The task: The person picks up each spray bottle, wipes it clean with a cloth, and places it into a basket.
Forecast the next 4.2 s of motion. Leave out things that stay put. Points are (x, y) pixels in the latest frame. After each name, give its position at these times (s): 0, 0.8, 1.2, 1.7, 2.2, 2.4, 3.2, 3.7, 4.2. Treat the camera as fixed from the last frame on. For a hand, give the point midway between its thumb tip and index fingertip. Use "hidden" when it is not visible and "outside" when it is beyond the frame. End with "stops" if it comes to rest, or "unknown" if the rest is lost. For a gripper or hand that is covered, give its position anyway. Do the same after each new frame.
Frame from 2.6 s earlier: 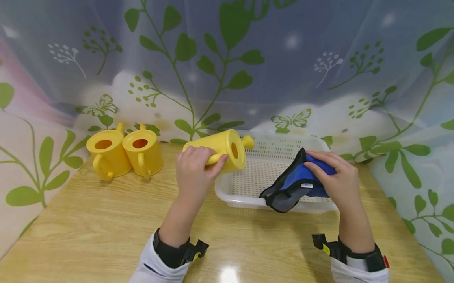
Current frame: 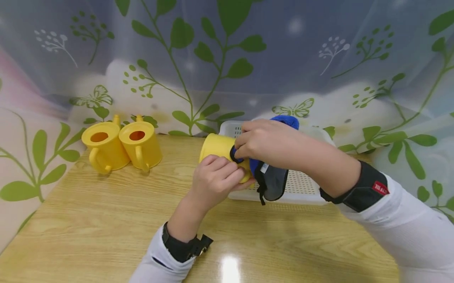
yellow watering can with sprinkler head: (226, 156) (227, 162) (229, 158) (227, 161) (234, 170) (235, 170) (235, 172) (230, 171) (236, 175)
blue and gray cloth: (270, 169) (270, 168) (282, 171) (272, 171) (264, 165) (264, 164) (291, 178) (274, 172) (260, 163)
left hand: (244, 175) (249, 180) (242, 175) (246, 179) (255, 186) (255, 186) (245, 184) (244, 185) (249, 189)
right hand: (245, 154) (235, 159) (257, 163) (246, 163) (225, 157) (225, 156) (264, 166) (243, 161) (221, 155)

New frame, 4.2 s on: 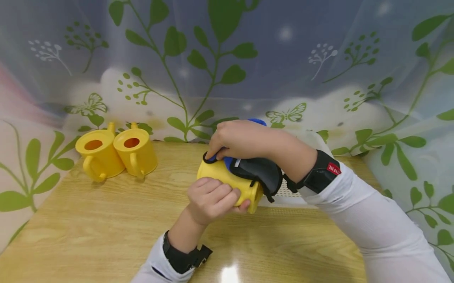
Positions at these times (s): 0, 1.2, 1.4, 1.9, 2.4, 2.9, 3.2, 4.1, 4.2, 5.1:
yellow watering can with sprinkler head: (229, 179) (226, 174) (228, 174) (230, 179) (235, 182) (231, 178) (232, 178) (237, 184) (238, 185) (229, 179)
blue and gray cloth: (253, 167) (286, 180) (280, 177) (268, 172) (264, 165) (279, 175) (290, 177) (271, 168) (271, 167) (288, 176)
left hand: (242, 193) (237, 189) (238, 189) (242, 193) (245, 197) (241, 193) (241, 193) (248, 202) (249, 203) (238, 197)
right hand: (214, 159) (260, 166) (253, 164) (233, 161) (225, 157) (253, 162) (266, 165) (235, 158) (231, 157) (260, 162)

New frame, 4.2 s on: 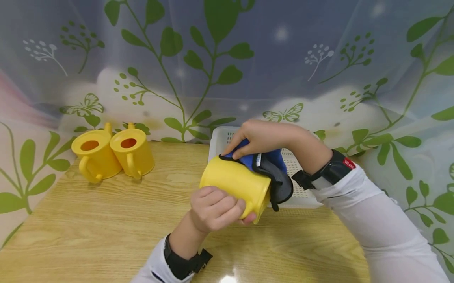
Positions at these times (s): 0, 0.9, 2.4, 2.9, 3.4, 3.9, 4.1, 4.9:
yellow watering can with sprinkler head: (235, 185) (226, 179) (231, 184) (224, 176) (230, 180) (233, 185) (233, 185) (225, 181)
blue and gray cloth: (268, 167) (284, 176) (274, 171) (288, 178) (282, 178) (278, 172) (278, 172) (291, 184)
left hand: (246, 203) (235, 197) (240, 205) (228, 197) (235, 202) (244, 212) (243, 213) (223, 195)
right hand: (228, 158) (257, 162) (238, 157) (266, 164) (255, 164) (237, 160) (237, 161) (267, 169)

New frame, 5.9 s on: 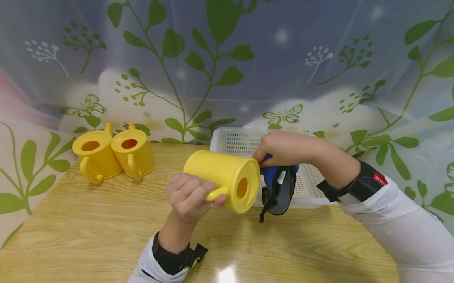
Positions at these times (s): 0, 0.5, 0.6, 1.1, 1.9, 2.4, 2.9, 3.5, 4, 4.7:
yellow watering can with sprinkler head: (222, 178) (226, 181) (224, 179) (221, 171) (222, 167) (227, 165) (243, 165) (273, 159) (286, 165) (298, 166)
blue and gray cloth: (279, 182) (299, 179) (305, 176) (315, 171) (325, 183) (333, 197) (344, 216) (336, 219) stops
left hand: (219, 189) (222, 188) (221, 187) (210, 169) (205, 161) (207, 159) (223, 154) (256, 153) (280, 163) (299, 182)
right hand: (255, 170) (273, 168) (278, 165) (301, 145) (331, 159) (366, 167) (372, 170) (349, 179) (343, 177) (338, 178)

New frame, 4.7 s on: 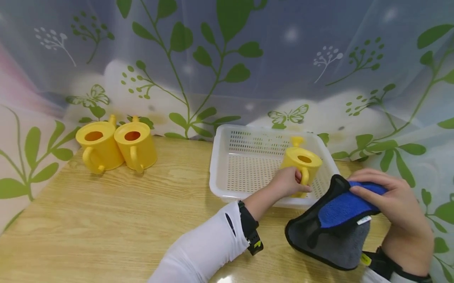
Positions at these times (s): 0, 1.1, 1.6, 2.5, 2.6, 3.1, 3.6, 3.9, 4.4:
blue and gray cloth: (336, 222) (331, 219) (325, 212) (320, 205) (320, 205) (318, 204) stops
left hand: (301, 184) (304, 192) (285, 166) (175, 132) (167, 134) (144, 140) (142, 152) stops
right hand: (342, 181) (338, 180) (335, 175) (328, 167) (328, 167) (327, 166) stops

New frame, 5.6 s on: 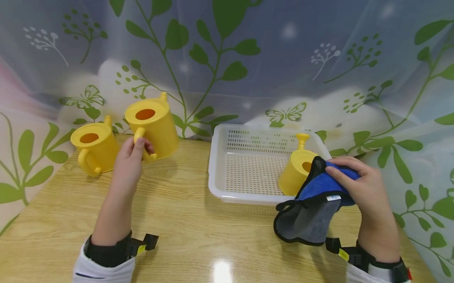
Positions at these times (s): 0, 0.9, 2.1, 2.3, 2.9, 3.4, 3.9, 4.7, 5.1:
yellow watering can with plain spout: (152, 128) (214, 142) (259, 162) (260, 161) (251, 155) (248, 151) (245, 149) (246, 155) (243, 150)
blue and gray cloth: (315, 200) (309, 195) (306, 196) (299, 192) (283, 183) (276, 186) (278, 196) (280, 181) (281, 191)
left hand: (152, 141) (197, 147) (229, 152) (229, 151) (232, 151) (229, 150) (223, 147) (227, 149) (219, 146)
right hand: (322, 163) (315, 161) (307, 162) (300, 161) (257, 146) (244, 161) (243, 178) (249, 148) (247, 173)

